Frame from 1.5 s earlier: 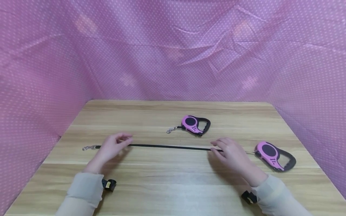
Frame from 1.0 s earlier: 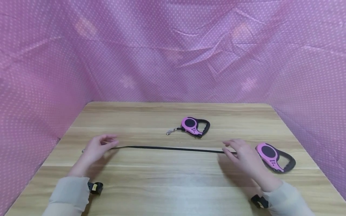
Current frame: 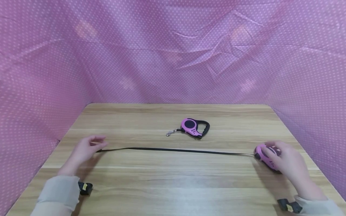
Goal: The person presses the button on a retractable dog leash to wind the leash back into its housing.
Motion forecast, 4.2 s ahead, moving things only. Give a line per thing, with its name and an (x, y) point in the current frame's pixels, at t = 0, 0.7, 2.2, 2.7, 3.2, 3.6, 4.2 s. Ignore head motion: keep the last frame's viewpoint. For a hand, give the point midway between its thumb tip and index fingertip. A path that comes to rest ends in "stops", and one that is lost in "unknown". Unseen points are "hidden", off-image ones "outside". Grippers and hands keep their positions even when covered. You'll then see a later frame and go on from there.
pink and black retractable dog leash: (270, 156) (270, 156) (270, 156) (270, 154) (269, 149) (268, 144) (271, 143)
left hand: (105, 140) (102, 148) (99, 153) (100, 148) (102, 141) (103, 139) (97, 138)
right hand: (260, 146) (274, 161) (267, 171) (268, 166) (265, 155) (267, 152) (267, 149)

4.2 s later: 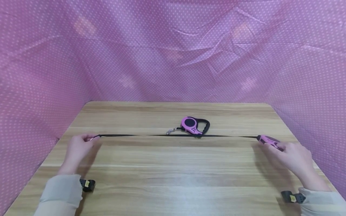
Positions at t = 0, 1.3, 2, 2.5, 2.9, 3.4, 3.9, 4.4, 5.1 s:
pink and black retractable dog leash: (271, 143) (268, 141) (264, 141) (262, 142) (261, 143) (259, 143) (257, 143) (254, 143) (252, 143)
left hand: (96, 137) (98, 138) (99, 137) (100, 137) (101, 137) (102, 137) (104, 137) stops
right hand: (267, 148) (264, 144) (260, 145) (259, 146) (257, 148) (256, 148) (253, 148) (252, 149) (252, 152)

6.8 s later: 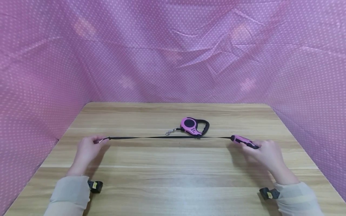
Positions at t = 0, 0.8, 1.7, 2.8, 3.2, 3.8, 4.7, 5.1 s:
pink and black retractable dog leash: (245, 142) (239, 141) (233, 141) (228, 141) (225, 142) (222, 141) (217, 142) (213, 142)
right hand: (245, 150) (240, 149) (234, 149) (228, 148) (225, 148) (221, 148) (216, 149) (213, 149)

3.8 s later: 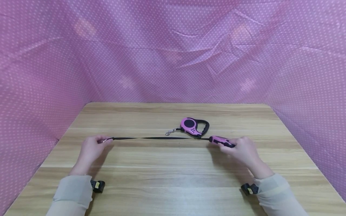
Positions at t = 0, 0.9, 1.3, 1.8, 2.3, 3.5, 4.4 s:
pink and black retractable dog leash: (222, 142) (217, 142) (213, 142) (210, 142) (209, 142) (203, 142) (199, 143)
left hand: (110, 139) (112, 140) (113, 140) (114, 140) (116, 139) (120, 139) (125, 138)
right hand: (221, 149) (216, 149) (213, 150) (211, 150) (210, 150) (203, 149) (201, 150)

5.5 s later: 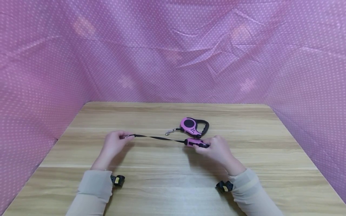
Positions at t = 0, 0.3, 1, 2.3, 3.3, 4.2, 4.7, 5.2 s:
pink and black retractable dog leash: (196, 143) (195, 143) (193, 144) (188, 144) (185, 143) (184, 143) stops
left hand: (131, 136) (133, 136) (136, 137) (140, 137) (144, 136) (149, 138) (151, 139) (154, 141)
right hand: (198, 150) (198, 150) (196, 150) (191, 151) (188, 150) (187, 149) stops

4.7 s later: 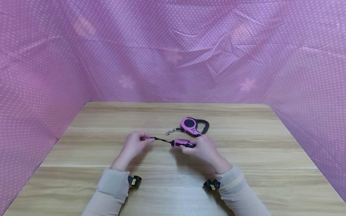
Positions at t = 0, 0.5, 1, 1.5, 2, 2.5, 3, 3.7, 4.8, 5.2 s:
left hand: (151, 139) (154, 141) (157, 142) (159, 143) (161, 144) (162, 144) (162, 145) (163, 145) (155, 144) (153, 144)

